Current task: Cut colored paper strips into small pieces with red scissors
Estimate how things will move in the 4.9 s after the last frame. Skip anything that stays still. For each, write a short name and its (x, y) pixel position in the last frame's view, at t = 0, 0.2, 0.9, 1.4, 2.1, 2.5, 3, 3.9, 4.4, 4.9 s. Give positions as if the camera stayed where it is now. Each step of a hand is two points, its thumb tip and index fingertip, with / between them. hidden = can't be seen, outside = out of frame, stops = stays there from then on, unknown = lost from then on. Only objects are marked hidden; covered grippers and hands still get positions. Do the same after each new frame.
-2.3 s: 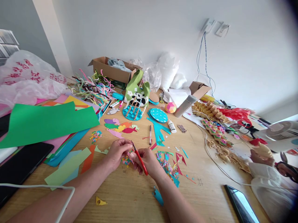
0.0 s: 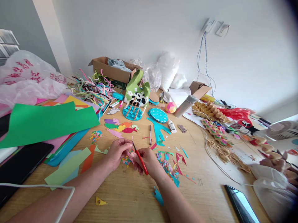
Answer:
red scissors: (140, 158) (140, 158) (140, 158) (140, 157) (140, 158) (142, 156) (149, 149) (161, 146) (180, 185) (134, 167)
small pink paper strip: (132, 149) (132, 149) (132, 149) (132, 149) (131, 149) (133, 149) (136, 147) (130, 149) (125, 139) (124, 139)
left hand: (133, 145)/(131, 145) (133, 146)/(132, 145) (134, 145)/(132, 146) (133, 145)/(131, 145) (133, 144)/(131, 144) (133, 143)/(131, 143) (137, 147)/(135, 149) (130, 150)/(130, 152) (128, 140)/(128, 141) (126, 139)/(127, 138)
right hand: (128, 155)/(135, 164) (128, 156)/(134, 163) (128, 155)/(135, 163) (128, 155)/(134, 163) (128, 156)/(136, 163) (130, 152)/(137, 160) (138, 144)/(141, 146) (151, 140)/(153, 142) (176, 178)/(179, 181) (137, 166)/(134, 166)

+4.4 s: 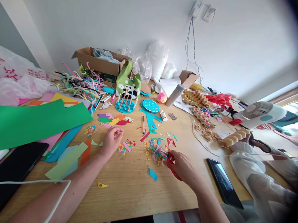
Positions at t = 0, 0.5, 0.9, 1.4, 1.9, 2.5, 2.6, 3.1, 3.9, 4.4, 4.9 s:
red scissors: (170, 164) (130, 154) (127, 154) (127, 153) (140, 146) (141, 141) (139, 142) (133, 138) (133, 138) (133, 138) (138, 141)
pink paper offcut: (127, 147) (127, 147) (122, 148) (123, 148) (134, 138) hidden hidden hidden hidden hidden hidden
left hand: (123, 132)/(123, 133) (120, 131)/(121, 129) (120, 131)/(121, 130) (118, 130)/(120, 129) (121, 130)/(121, 128) (121, 128)/(120, 131) (118, 126)/(117, 129) stops
right hand: (167, 158)/(169, 160) (133, 153)/(130, 153) (130, 150)/(129, 152) (131, 150)/(129, 151) (138, 142)/(138, 142) (136, 138)/(140, 139) (138, 141)/(142, 140) (135, 137)/(136, 137) (135, 137)/(136, 137) (135, 137)/(135, 138) (142, 138)/(142, 138)

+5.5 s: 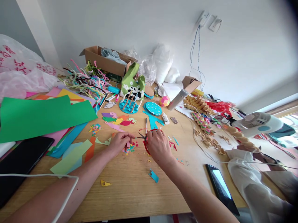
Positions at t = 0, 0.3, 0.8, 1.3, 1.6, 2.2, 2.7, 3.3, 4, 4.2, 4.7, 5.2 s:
red scissors: (146, 141) (144, 141) (145, 142) (145, 142) (155, 150) (143, 148) (157, 151) (170, 152) (143, 146) (142, 151) (140, 152) (147, 148)
small pink paper strip: (128, 143) hidden hidden hidden hidden (135, 143) (131, 141) (127, 139) (122, 135) (119, 132) (122, 133) (133, 141)
left hand: (132, 138)/(134, 138) (136, 139)/(135, 141) (135, 141)/(135, 141) (135, 141)/(135, 142) (134, 143)/(135, 144) (138, 147)/(140, 147) (132, 143)/(133, 145) (130, 142)/(131, 144) (124, 135)/(126, 133) (122, 133)/(122, 128) (123, 131)/(124, 125) (136, 144)/(134, 135)
right hand: (150, 139)/(149, 139) (150, 139)/(148, 140) (150, 140)/(148, 140) (150, 141)/(149, 141) (160, 146)/(158, 147) (143, 146)/(143, 146) (158, 147)/(158, 148) (170, 150)/(169, 151) (145, 144)/(142, 143) (145, 150)/(141, 150) (142, 151)/(135, 146) (138, 146)/(141, 145)

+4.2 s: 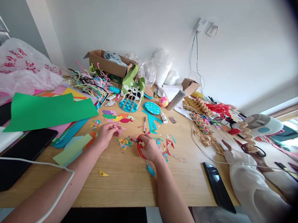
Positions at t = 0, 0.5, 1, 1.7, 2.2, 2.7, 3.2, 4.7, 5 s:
red scissors: (140, 146) (137, 147) (144, 143) (145, 143) (147, 145) (148, 138) (148, 139) (141, 130) (140, 129)
small pink paper strip: (118, 128) (121, 128) (131, 136) (132, 141) (124, 137) (122, 133) (122, 131) (122, 123) (126, 120)
red paper strip: (145, 135) (145, 135) (147, 134) (147, 134) (146, 134) (147, 130) (145, 132) (135, 135) (135, 135)
left hand: (121, 128)/(121, 124) (122, 126)/(123, 121) (133, 138)/(132, 131) (135, 142)/(135, 140) (127, 135)/(126, 133) (124, 131)/(123, 131) (124, 130)/(123, 131) (127, 123)/(125, 123) (130, 120)/(128, 119)
right hand: (142, 145)/(139, 145) (140, 146)/(132, 142) (136, 140)/(138, 140) (137, 140)/(139, 141) (140, 136)/(141, 139) (144, 134)/(144, 132) (144, 136)/(144, 133) (135, 124)/(135, 133) (134, 123)/(133, 132)

